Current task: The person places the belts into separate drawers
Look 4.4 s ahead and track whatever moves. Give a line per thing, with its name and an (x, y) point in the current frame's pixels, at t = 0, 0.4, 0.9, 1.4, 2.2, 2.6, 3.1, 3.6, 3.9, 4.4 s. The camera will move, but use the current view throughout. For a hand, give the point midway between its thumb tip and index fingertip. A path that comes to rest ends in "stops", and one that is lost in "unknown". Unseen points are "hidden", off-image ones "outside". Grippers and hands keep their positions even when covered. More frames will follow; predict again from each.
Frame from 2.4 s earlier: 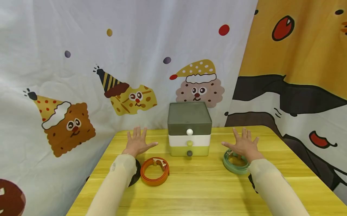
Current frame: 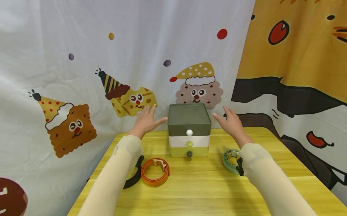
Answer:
left hand: (161, 111) (163, 107) (165, 105) (168, 107) (172, 114) (172, 116) (172, 117) stops
right hand: (221, 109) (215, 106) (208, 105) (204, 110) (198, 120) (196, 125) (192, 130) (191, 132) stops

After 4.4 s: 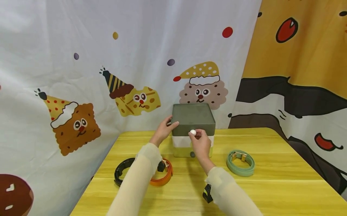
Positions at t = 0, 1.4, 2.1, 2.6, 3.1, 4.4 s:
dark green drawer with white knob: (193, 130) (194, 132) (194, 133) (194, 135) (195, 136) (195, 139)
right hand: (193, 132) (194, 134) (194, 137) (195, 140) (195, 143) (195, 148)

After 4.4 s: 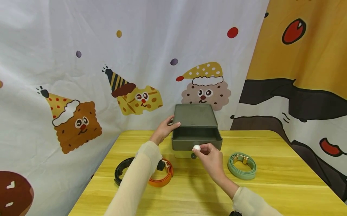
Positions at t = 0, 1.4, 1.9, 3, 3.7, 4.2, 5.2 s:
right hand: (197, 150) (202, 153) (220, 147) (243, 142) (253, 152) (255, 158) (251, 169)

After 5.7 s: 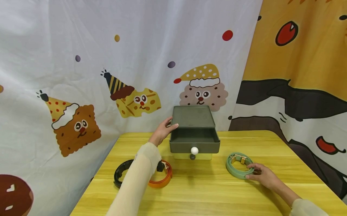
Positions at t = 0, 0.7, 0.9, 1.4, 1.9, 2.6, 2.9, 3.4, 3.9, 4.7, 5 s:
coiled mint green belt: (240, 166) (240, 164) (239, 164) (238, 163) (239, 155) (239, 144) (239, 134) (232, 125) (221, 124) (205, 129) (202, 132)
right hand: (248, 173) (248, 173) (247, 172) (245, 170) (246, 163) (247, 152) (247, 141) (242, 131) (231, 129) (217, 134) (213, 136)

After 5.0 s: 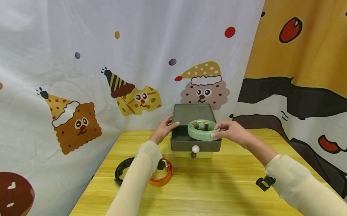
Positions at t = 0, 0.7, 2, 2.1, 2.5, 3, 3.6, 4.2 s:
coiled mint green belt: (204, 130) (199, 134) (196, 133) stops
right hand: (215, 135) (209, 137) (201, 136) (201, 136) (201, 133) (202, 129) (200, 127) (196, 127)

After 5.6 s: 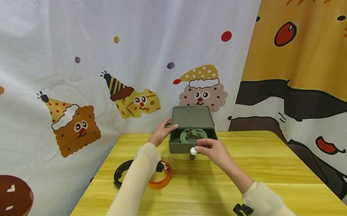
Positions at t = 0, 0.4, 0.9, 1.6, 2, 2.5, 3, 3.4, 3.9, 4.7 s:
dark green drawer with white knob: (194, 143) (194, 143) (194, 144) (194, 141) (193, 139) (193, 137) (193, 135) stops
right hand: (196, 146) (196, 150) (195, 152) (195, 148) (194, 144) (194, 141) (195, 138) (194, 137) stops

